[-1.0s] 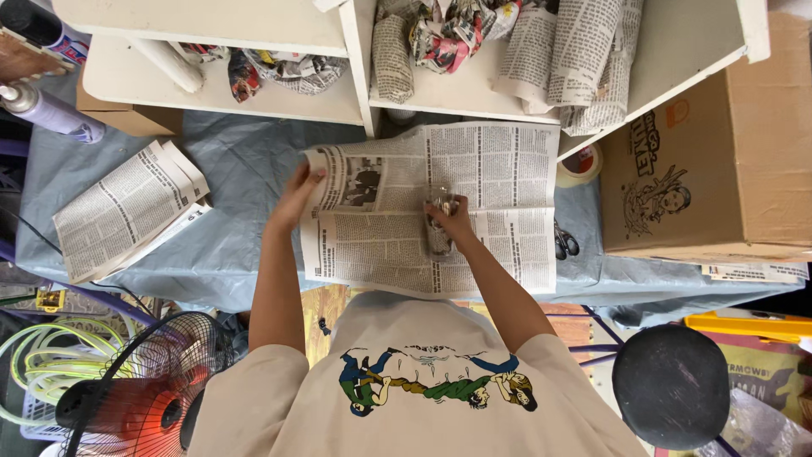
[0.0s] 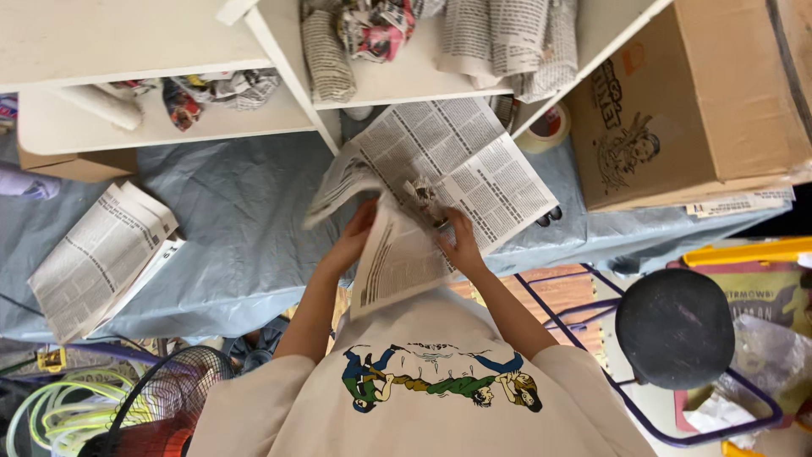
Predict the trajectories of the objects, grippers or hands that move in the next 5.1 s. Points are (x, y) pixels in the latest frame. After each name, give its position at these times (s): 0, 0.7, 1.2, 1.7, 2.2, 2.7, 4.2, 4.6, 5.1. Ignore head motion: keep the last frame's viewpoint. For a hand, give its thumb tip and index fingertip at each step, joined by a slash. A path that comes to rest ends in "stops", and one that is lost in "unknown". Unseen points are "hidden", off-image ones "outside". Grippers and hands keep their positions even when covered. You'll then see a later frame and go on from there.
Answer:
newspaper sheet with red masthead: (425, 197) (455, 180) (447, 178) (433, 175) (428, 176) (438, 179) (425, 171) (424, 170) (412, 178)
left hand: (382, 224)/(382, 197) (431, 179)/(406, 156) (424, 186)/(409, 168) (414, 195)/(396, 186) (403, 202)/(372, 185) (404, 191)/(391, 189) (405, 187)/(393, 185) (407, 190)/(395, 191) (409, 192)/(398, 198)
right hand: (434, 235)/(444, 208) (482, 243)/(478, 221) (457, 209)/(462, 210) (424, 237)/(438, 201) (426, 236)/(429, 196) (485, 239)/(493, 242) (444, 209)/(459, 195) (464, 190)/(467, 182) (444, 228)/(449, 189)

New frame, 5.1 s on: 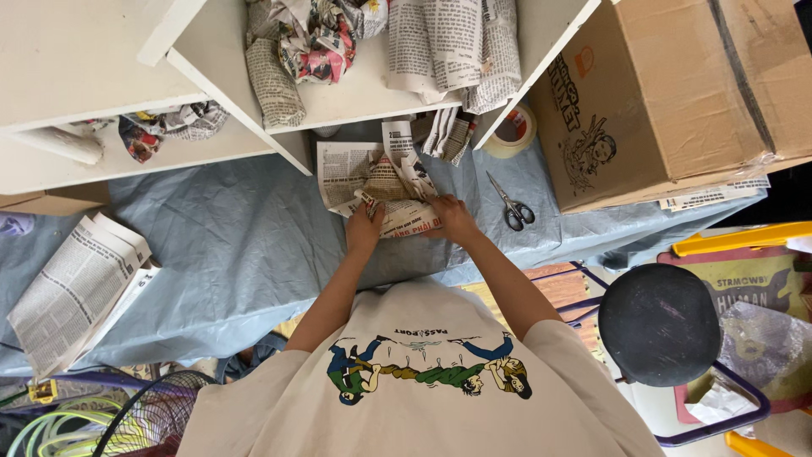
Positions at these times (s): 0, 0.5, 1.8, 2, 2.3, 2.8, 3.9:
newspaper sheet with red masthead: (387, 188) (391, 188) (403, 202) (405, 201) (397, 190) (398, 184) hidden
left hand: (384, 202)/(375, 208) (388, 214)/(362, 197) (396, 196)/(382, 197) (399, 193)/(388, 206) (400, 186)/(381, 181) (401, 172)/(382, 175) (348, 131)/(325, 114)
right hand: (422, 236)/(425, 197) (421, 230)/(419, 200) (405, 228)/(405, 190) (401, 231)/(402, 180) (401, 214)/(402, 172) (403, 211)/(405, 163) (335, 79)/(358, 37)

